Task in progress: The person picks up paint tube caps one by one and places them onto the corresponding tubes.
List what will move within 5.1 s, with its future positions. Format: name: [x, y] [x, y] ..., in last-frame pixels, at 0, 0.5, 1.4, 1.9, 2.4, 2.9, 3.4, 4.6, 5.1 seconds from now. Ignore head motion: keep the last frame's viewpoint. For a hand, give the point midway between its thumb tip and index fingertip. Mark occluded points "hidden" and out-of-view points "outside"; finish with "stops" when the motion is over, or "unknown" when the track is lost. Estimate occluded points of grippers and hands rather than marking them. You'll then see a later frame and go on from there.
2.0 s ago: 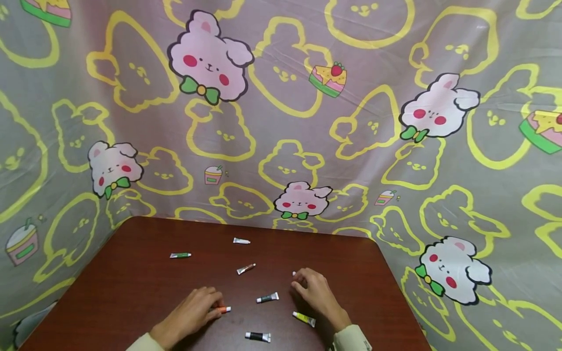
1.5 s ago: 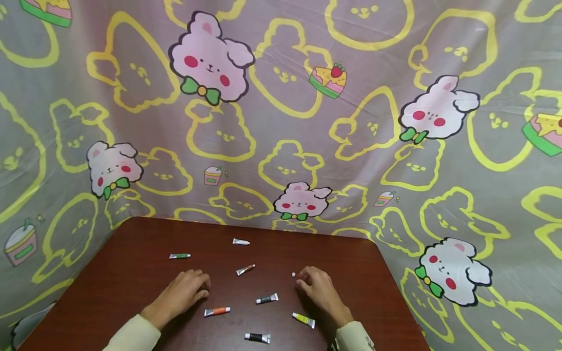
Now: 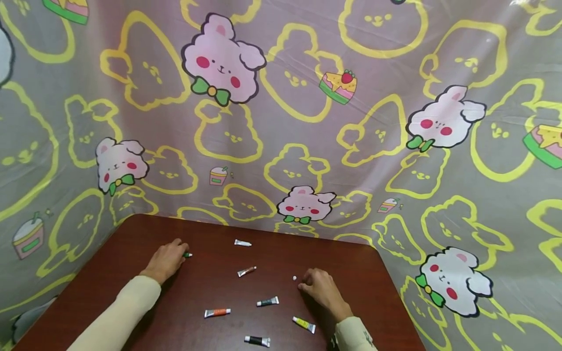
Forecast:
green paint tube: [187, 255] [186, 256] [203, 260] [223, 265] [236, 272] [247, 279] [255, 283] [264, 293] [264, 296]
small white cap: hidden hidden hidden [292, 283] [286, 287] [282, 291] [278, 292] [271, 295] [269, 296]
left hand: [184, 257] [183, 257] [201, 262] [222, 268] [235, 274] [244, 280] [252, 285] [262, 296] [262, 299]
right hand: [301, 285] [301, 286] [298, 284] [292, 285] [286, 289] [281, 294] [277, 295] [268, 300] [267, 299]

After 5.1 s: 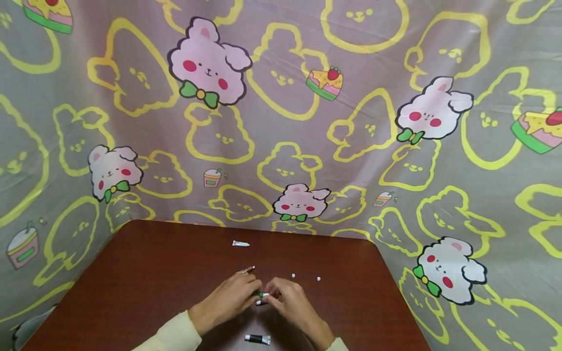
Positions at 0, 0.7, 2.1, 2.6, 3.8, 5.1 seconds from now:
green paint tube: [260, 294] [259, 293] [261, 295] [260, 295] [262, 295] [246, 284]
small white cap: [266, 294] hidden hidden [265, 295] [268, 295] [250, 284]
left hand: [259, 298] [261, 296] [261, 298] [259, 299] [263, 299] [244, 286]
right hand: [264, 298] [265, 293] [267, 298] [265, 299] [268, 297] [285, 286]

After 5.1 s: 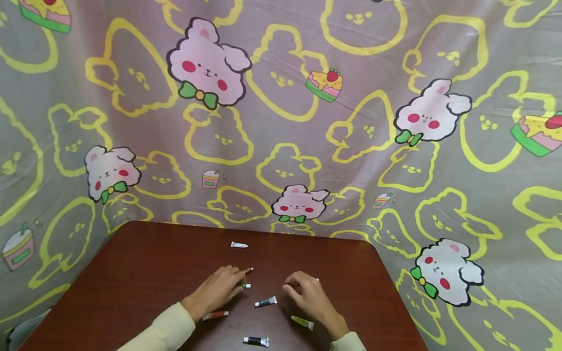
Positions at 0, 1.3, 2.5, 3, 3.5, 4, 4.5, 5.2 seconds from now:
green paint tube: [244, 286] [232, 289] stops
small white cap: [249, 286] [237, 288] stops
left hand: [242, 288] [233, 286] [235, 245] [235, 240] [238, 240] [239, 244] [239, 245] [241, 253]
right hand: [283, 287] [302, 280] [310, 275] [313, 275] [312, 279] [313, 281] [311, 277] [300, 278]

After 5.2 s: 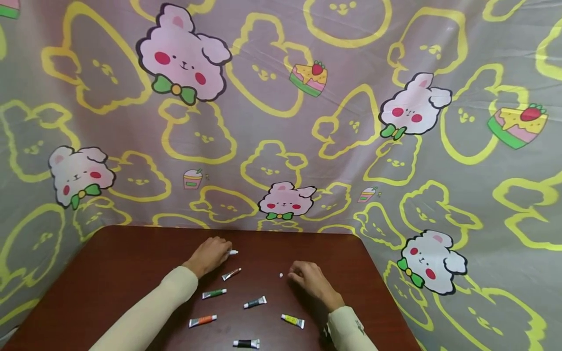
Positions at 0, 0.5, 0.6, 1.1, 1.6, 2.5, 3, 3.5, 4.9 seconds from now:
white paint tube: [232, 253] [238, 260] [239, 262] [243, 271] [249, 278] [256, 286] stops
small white cap: hidden hidden hidden [279, 279] [273, 282] [267, 288] [265, 289] hidden [265, 288]
left hand: [227, 254] [233, 262] [234, 263] [239, 272] [244, 279] [252, 289] [253, 293] stops
right hand: [289, 276] [283, 277] [282, 277] [277, 281] [270, 286] [264, 293] stops

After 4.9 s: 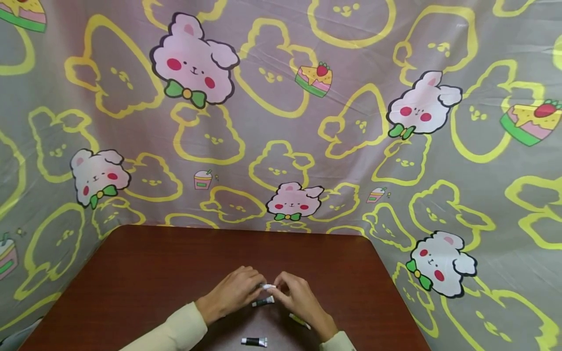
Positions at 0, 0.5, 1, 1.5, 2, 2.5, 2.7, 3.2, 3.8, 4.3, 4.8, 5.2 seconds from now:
white paint tube: [265, 287] [266, 286] [266, 286] [266, 286] [265, 283] [244, 272] [237, 272] [220, 276] [215, 278] hidden hidden hidden
small white cap: [272, 287] [273, 286] [273, 286] [274, 286] [271, 281] [250, 272] [243, 271] [226, 276] [222, 278] hidden hidden hidden
left hand: [263, 290] [264, 289] [265, 289] [266, 288] [260, 284] [239, 275] [231, 274] [216, 279] [212, 281] [225, 277] [236, 273] [240, 272]
right hand: [271, 290] [275, 291] [273, 290] [274, 289] [274, 283] [281, 282] [282, 281] [287, 280] stops

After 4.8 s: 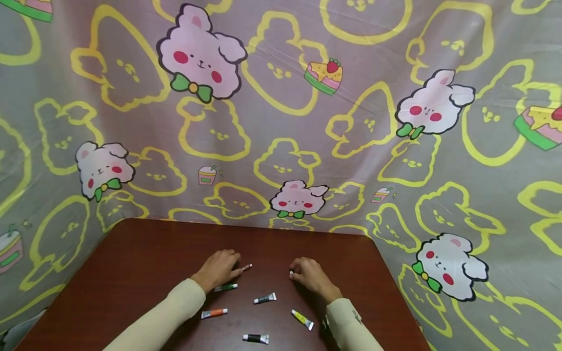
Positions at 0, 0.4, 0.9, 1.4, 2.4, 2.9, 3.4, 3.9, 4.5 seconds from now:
brown paint tube: [244, 268] [245, 268] [247, 268] [251, 273] [254, 291] [254, 297] [258, 301] stops
small white cap: [292, 272] [292, 272] [289, 271] [280, 275] [274, 289] [271, 293] [269, 300] [266, 302] hidden
left hand: [239, 269] [242, 269] [244, 270] [246, 275] [251, 292] [252, 298] [256, 303] stops
right hand: [290, 275] [291, 275] [288, 273] [279, 278] [272, 292] [269, 296] [267, 303] [265, 305] [268, 300]

